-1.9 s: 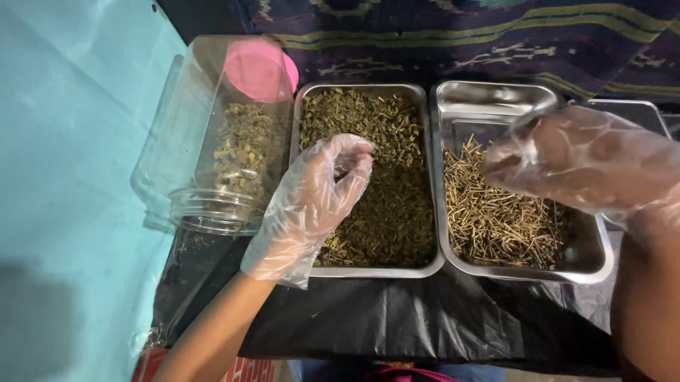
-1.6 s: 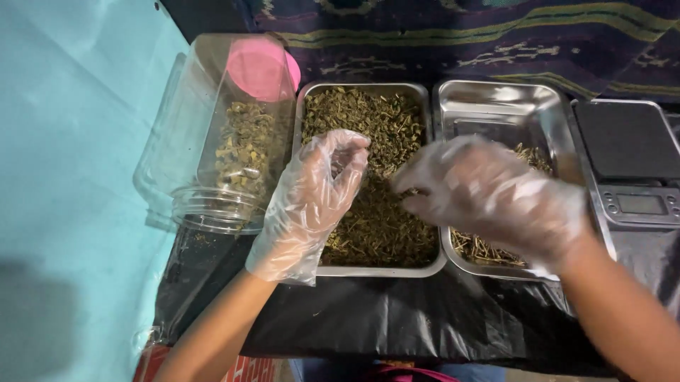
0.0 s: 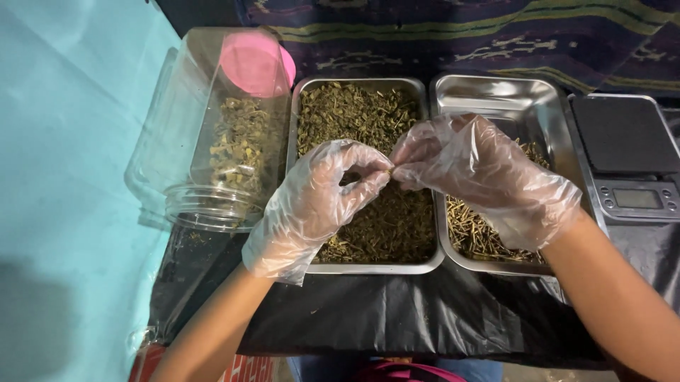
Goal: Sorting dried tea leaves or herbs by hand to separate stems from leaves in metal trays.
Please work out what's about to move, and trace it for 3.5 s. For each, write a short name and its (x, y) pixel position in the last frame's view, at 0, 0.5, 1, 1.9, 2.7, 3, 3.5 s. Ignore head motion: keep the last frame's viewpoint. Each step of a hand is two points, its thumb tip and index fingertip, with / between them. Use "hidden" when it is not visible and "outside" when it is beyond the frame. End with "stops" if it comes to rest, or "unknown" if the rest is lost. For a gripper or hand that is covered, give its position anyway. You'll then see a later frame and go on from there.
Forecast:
dried tea sprig: (392, 170) (392, 203) (407, 170) hidden hidden hidden hidden
left hand: (383, 175)/(384, 167) (377, 205)/(371, 204) (385, 182)/(389, 163) (357, 155)/(361, 146) (347, 145)/(354, 136) stops
right hand: (401, 177)/(399, 183) (434, 167)/(437, 152) (421, 167)/(417, 175) (438, 166)/(378, 157) (438, 148)/(424, 160) (461, 209)/(392, 177) (402, 198)/(380, 188)

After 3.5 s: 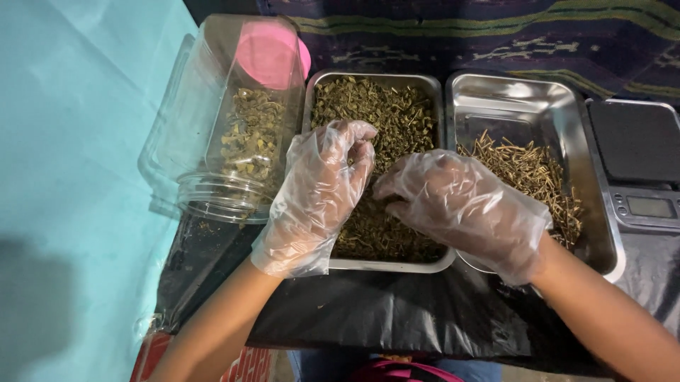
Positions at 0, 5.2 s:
left hand: (361, 146)/(370, 137) (409, 176)/(409, 158)
right hand: (413, 198)/(391, 187) (456, 143)/(457, 141)

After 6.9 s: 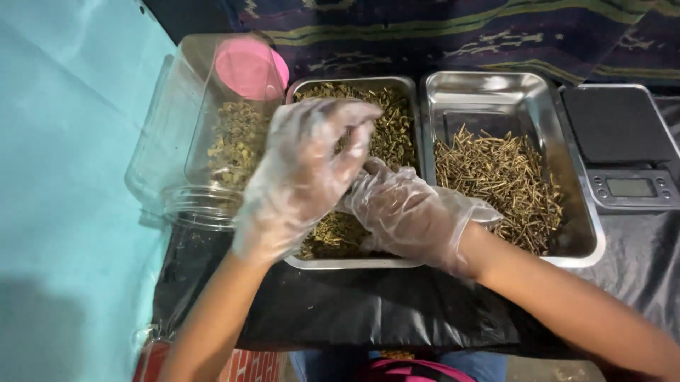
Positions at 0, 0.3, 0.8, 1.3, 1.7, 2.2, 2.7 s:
left hand: (365, 133)/(370, 120) (354, 136)/(361, 124) (340, 136)/(345, 121) (331, 141)/(343, 127) (330, 140)/(344, 126) (331, 142)/(346, 130) (344, 153)/(357, 141)
right hand: (359, 242)/(338, 198) (349, 227)/(328, 184) (374, 169)/(358, 133) (428, 151)/(417, 125) (444, 151)/(418, 141) (427, 108)/(380, 155) (419, 143)/(402, 144)

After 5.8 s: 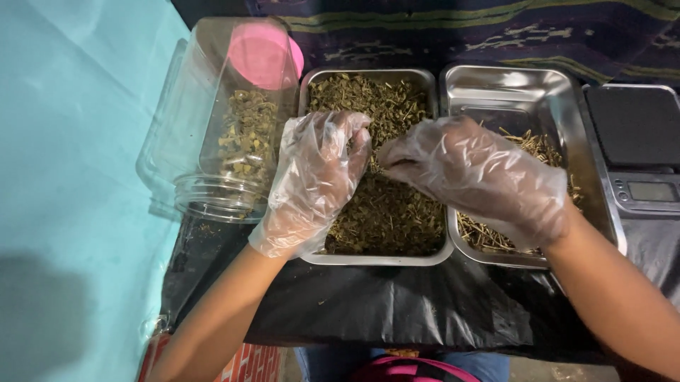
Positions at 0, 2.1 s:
left hand: (340, 129)/(359, 124) (351, 154)/(381, 141)
right hand: (435, 141)/(368, 165) (526, 115)/(477, 128)

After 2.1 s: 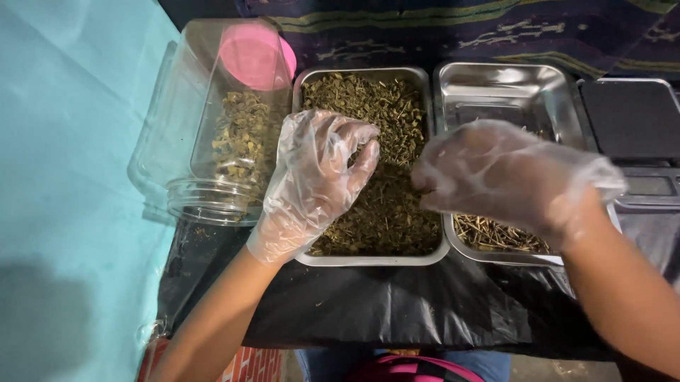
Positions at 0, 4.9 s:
left hand: (346, 152)/(374, 138) (376, 144)/(378, 138)
right hand: (520, 109)/(471, 123) (414, 174)/(404, 159)

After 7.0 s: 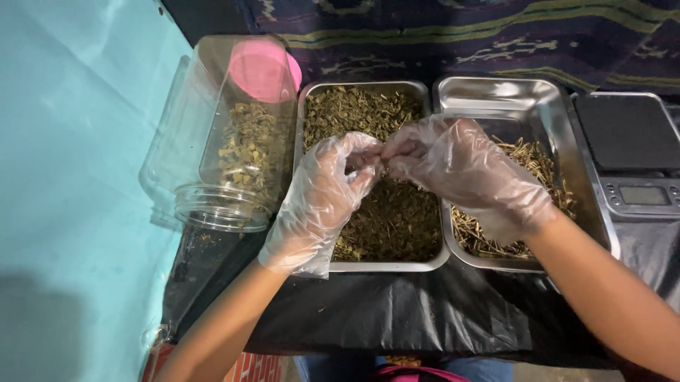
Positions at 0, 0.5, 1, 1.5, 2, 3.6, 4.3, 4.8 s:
dried tea sprig: (381, 161) (395, 157) hidden hidden hidden hidden hidden hidden
left hand: (369, 167)/(376, 147) (392, 162)/(391, 155) (303, 253)/(314, 229) (245, 224)/(247, 217) (317, 266)/(308, 256) (369, 198)/(382, 187) (380, 202)/(388, 188) (372, 203)/(368, 190)
right hand: (397, 157)/(387, 158) (401, 155)/(409, 150) (456, 194)/(456, 156) (463, 198)/(445, 189) (431, 207)/(416, 195) (399, 216)/(409, 150) (392, 211)/(398, 220) (391, 217)/(380, 204)

